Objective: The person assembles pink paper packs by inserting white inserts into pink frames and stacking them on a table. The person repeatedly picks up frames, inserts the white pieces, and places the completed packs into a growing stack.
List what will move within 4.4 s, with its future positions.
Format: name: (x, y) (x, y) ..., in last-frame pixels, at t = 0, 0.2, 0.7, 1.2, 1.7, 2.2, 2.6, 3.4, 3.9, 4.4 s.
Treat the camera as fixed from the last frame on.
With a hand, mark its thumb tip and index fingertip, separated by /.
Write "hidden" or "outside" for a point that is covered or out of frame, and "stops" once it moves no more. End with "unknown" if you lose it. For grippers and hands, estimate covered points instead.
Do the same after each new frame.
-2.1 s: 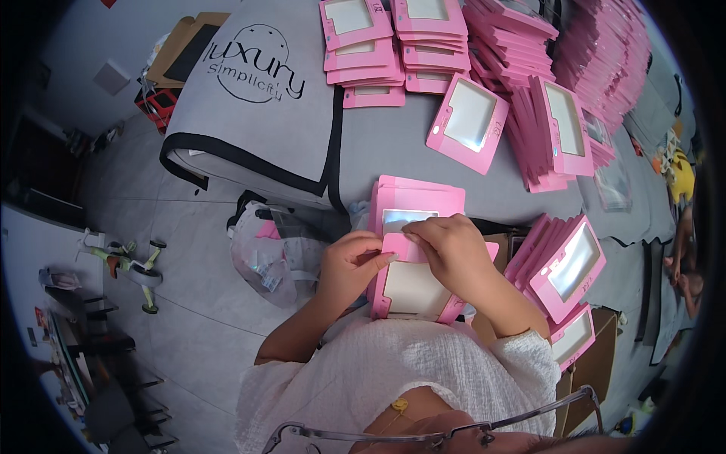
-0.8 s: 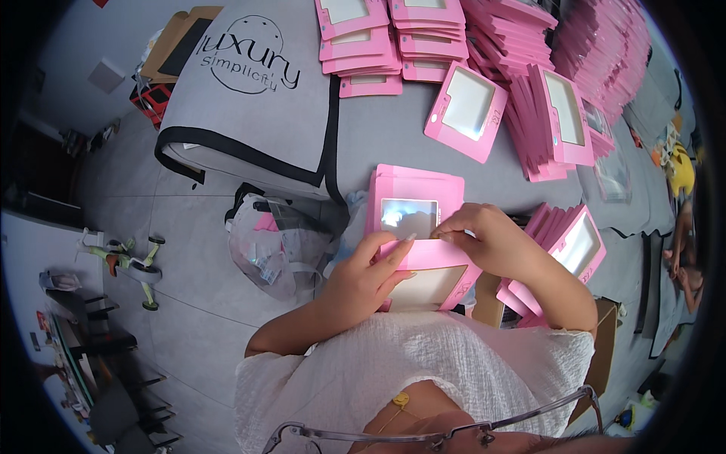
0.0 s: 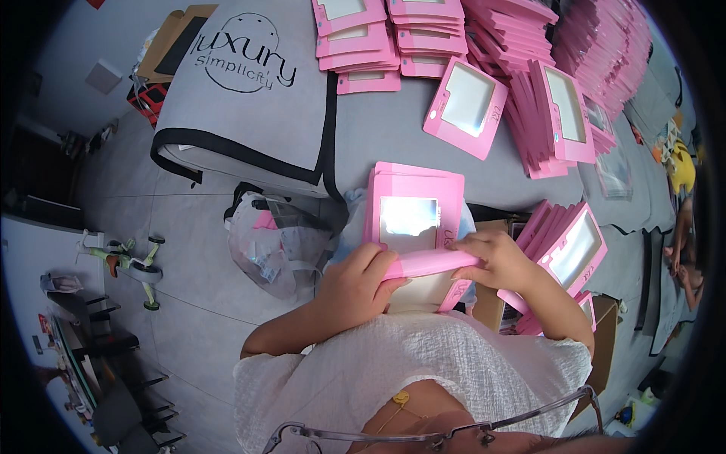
pink window box: (422, 288) (425, 291) (422, 280) (420, 284) (421, 286) (427, 286) (431, 207) (449, 102) stops
pink window box: (412, 220) (412, 220) (412, 220) (412, 220) (412, 220) (412, 220) (412, 220) (409, 241) (414, 258) (419, 278)
left hand: (400, 281)/(394, 259) (400, 282)/(391, 270) (402, 266)/(396, 246) (405, 274)/(398, 244) (394, 271)/(391, 250) (396, 276)/(394, 257) (356, 193)/(359, 173) (378, 221)/(368, 197) (373, 236)/(370, 207) (391, 255)/(394, 237)
right hand: (457, 283)/(452, 245) (465, 288)/(462, 262) (421, 261)/(414, 238) (418, 255)/(419, 250) (478, 265)/(477, 260) (478, 251)/(479, 230) (469, 196)/(481, 168) (457, 219)/(465, 196) (473, 223)/(464, 212) (410, 227)/(406, 220)

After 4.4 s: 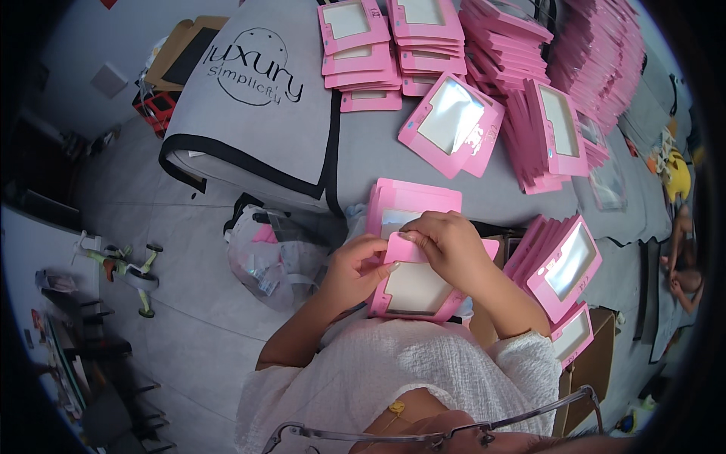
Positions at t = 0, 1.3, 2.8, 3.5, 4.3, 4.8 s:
pink window box: (420, 284) (427, 289) (418, 281) (418, 288) (436, 183) (454, 121)
left hand: (391, 266)/(394, 249) (421, 286)/(412, 259) (398, 270)/(395, 248) (389, 275)/(385, 257) (344, 189)/(347, 169) (376, 159)/(371, 139)
right hand: (410, 239)/(406, 232) (427, 248)/(418, 241) (419, 262)/(415, 246) (474, 271)/(472, 267) (462, 214)/(468, 193) (475, 138)/(496, 143)

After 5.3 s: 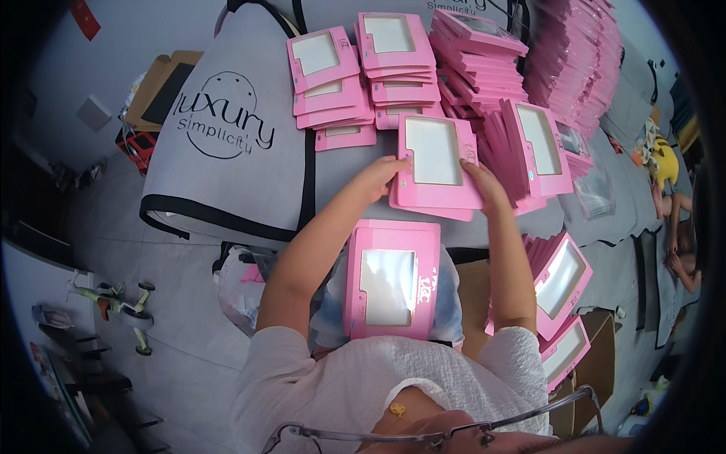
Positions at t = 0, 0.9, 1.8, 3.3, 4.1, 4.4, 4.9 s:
pink window box: (437, 159) (456, 167) stops
pink window box: (391, 285) (390, 287) (392, 308) (389, 340) (401, 349) stops
left hand: (410, 158)/(413, 164) (354, 264)/(340, 243) (361, 281)/(348, 250) (374, 322)/(370, 291) (394, 327)/(389, 299) (389, 324)/(382, 302) (392, 317)/(386, 307)
right hand: (462, 161)/(460, 161) (429, 268)/(435, 252) (444, 263)/(447, 237) (428, 277)/(429, 276) (410, 289)/(402, 271) (427, 329)/(423, 292) (412, 328)/(405, 308)

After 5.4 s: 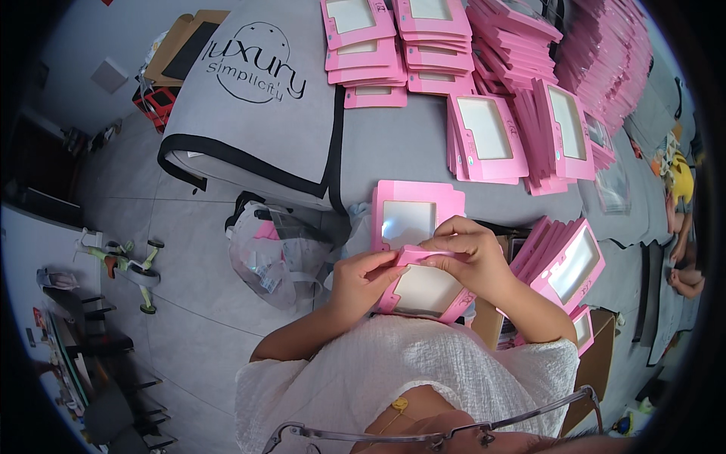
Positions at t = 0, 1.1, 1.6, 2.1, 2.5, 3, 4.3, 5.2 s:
pink window box: (427, 287) (431, 298) (441, 188) (483, 111) stops
pink window box: (411, 225) (411, 225) (411, 225) (411, 238) (419, 249) (420, 271) (423, 288) (431, 293)
left hand: (401, 271)/(395, 255) (403, 281)/(404, 264) (362, 194)/(358, 173) (385, 229)/(372, 207) (386, 235)/(376, 206) (389, 237)/(390, 234) (398, 283)/(406, 254) (426, 282)/(428, 248)
right hand: (427, 264)/(423, 248) (476, 261)/(473, 238) (476, 211)/(485, 187) (447, 224)/(451, 215) (460, 223)/(466, 200) (466, 226)/(465, 222) (465, 249)/(460, 244) (450, 277)/(434, 235)

